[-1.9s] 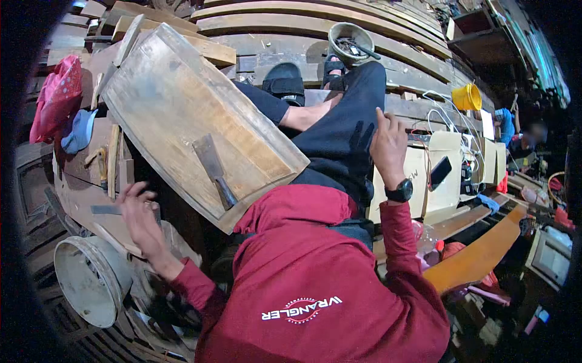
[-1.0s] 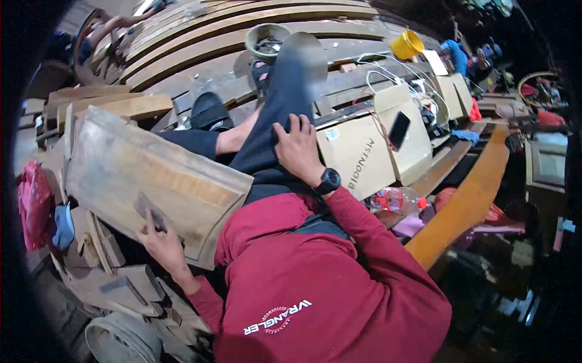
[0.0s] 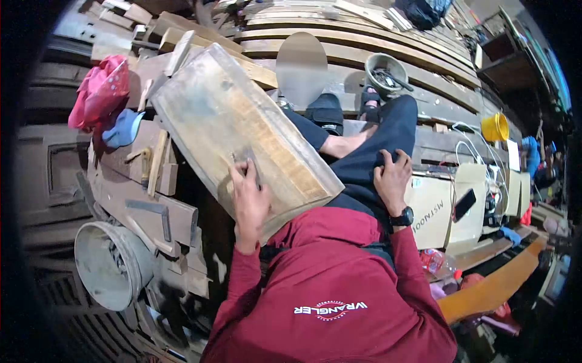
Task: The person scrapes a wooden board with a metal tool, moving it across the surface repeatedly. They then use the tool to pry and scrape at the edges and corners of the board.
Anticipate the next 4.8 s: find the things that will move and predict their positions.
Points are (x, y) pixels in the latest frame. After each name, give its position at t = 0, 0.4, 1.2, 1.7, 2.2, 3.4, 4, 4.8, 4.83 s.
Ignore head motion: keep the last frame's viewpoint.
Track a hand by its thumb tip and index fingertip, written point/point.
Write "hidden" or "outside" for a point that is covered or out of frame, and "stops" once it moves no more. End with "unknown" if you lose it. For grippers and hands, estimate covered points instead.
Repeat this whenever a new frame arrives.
metal scraper with dark handle: (249, 169) (264, 172) (227, 153) (240, 165) (243, 158) (239, 142) (252, 156) (271, 180) (273, 181)
left hand: (260, 183)/(250, 161) (276, 185)/(266, 161) (238, 156)/(220, 136) (247, 167)/(234, 145) (255, 162)/(239, 136) (254, 150)/(236, 128) (230, 142)/(228, 132) (197, 119)/(182, 116) (197, 120)/(182, 116)

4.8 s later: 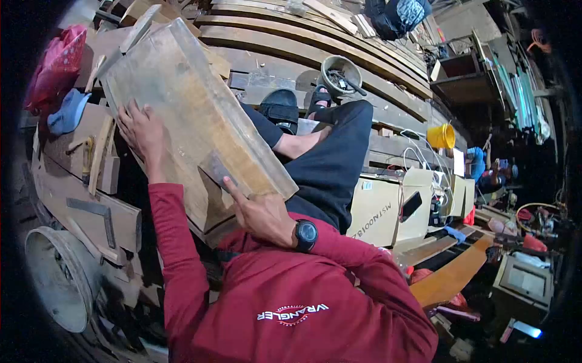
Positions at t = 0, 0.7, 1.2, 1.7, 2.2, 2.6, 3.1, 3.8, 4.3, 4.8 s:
metal scraper with dark handle: (226, 181) (224, 181) (224, 177) (227, 177) (220, 171) (190, 132) (176, 109) (199, 147) (197, 149) (190, 142)
left hand: (146, 106)/(131, 100) (155, 110)/(140, 106) (149, 108)/(136, 101) (147, 106)/(133, 98) (146, 107)/(134, 99) (144, 109)/(132, 100) (139, 117)/(130, 103) (141, 116)/(133, 104) (142, 114)/(133, 103) (137, 117)/(132, 106)
right hand: (233, 202)/(224, 171) (235, 202)/(223, 173) (235, 200)/(229, 171) (240, 200)/(231, 171) (230, 194)/(222, 168) (198, 151)/(193, 123) (181, 128)/(180, 101) (207, 172)/(205, 143) (202, 170)/(198, 142) (198, 162)/(193, 135)

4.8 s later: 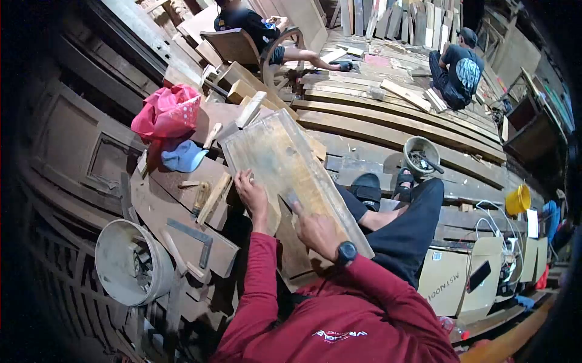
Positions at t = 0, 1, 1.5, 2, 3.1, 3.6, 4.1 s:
metal scraper with dark handle: (296, 206) (302, 216) (310, 227) (315, 236) (310, 220) (315, 224) (322, 224)
right hand: (299, 221)/(298, 201) (308, 234)/(307, 213) (314, 247)/(313, 228) (317, 256)/(318, 234) (319, 241)/(315, 218) (322, 243)/(317, 224) (329, 241)/(325, 223)

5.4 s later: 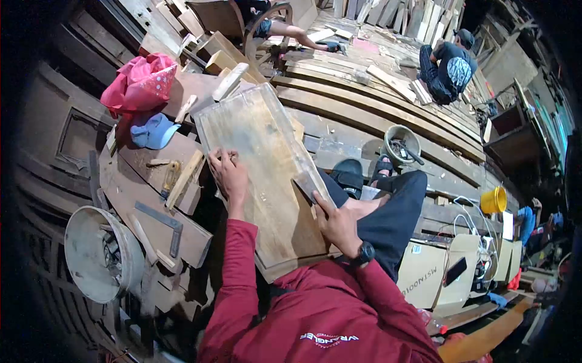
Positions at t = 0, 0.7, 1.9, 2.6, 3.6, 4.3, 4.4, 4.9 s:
metal scraper with dark handle: (314, 193) (333, 218) (339, 228) (352, 244) (338, 230) (352, 246) (342, 235) (343, 239)
right hand: (317, 209)/(316, 193) (337, 232)/(334, 219) (345, 241)/(341, 228) (358, 258)/(354, 244) (345, 244)/(341, 228) (356, 259)/(353, 245) (347, 251)/(344, 235) (348, 256)/(346, 241)

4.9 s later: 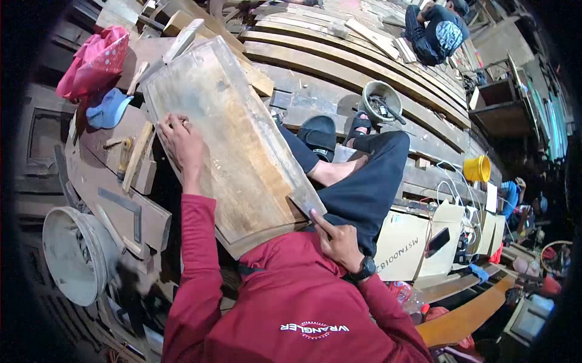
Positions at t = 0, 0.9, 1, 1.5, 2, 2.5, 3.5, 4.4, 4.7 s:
metal scraper with dark handle: (311, 211) (309, 208) (315, 217) (313, 212) (301, 197) (291, 179) (289, 171) (310, 211) (311, 212)
left hand: (185, 124)/(181, 119) (182, 120)/(175, 114) (179, 102)/(170, 95) (197, 47)/(190, 49) (197, 54)/(191, 55) (193, 55)/(187, 57) (194, 55)/(187, 55) stops
right hand: (318, 231)/(314, 213) (320, 225)/(313, 208) (323, 233)/(317, 216) (322, 230)/(317, 211) (312, 215)/(306, 196) (298, 197)/(294, 180) (296, 189)/(292, 171) (319, 229)/(314, 210) (319, 230)/(314, 211)

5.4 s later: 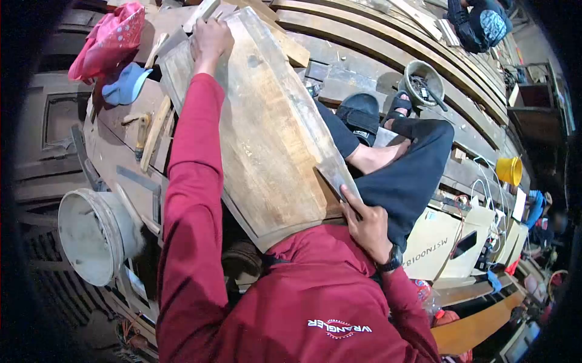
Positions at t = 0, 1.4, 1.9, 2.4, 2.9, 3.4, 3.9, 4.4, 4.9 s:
metal scraper with dark handle: (341, 187) (330, 165) (337, 175) (326, 169) (317, 159) (316, 147) (323, 161) (329, 164) (337, 178)
right hand: (341, 206)/(342, 186) (334, 187)/(333, 165) (341, 198)/(340, 177) (330, 190)/(327, 172) (321, 181)/(320, 161) (320, 168)/(319, 148) (328, 183)/(327, 162) (333, 186)/(331, 165) (342, 200)/(340, 180)

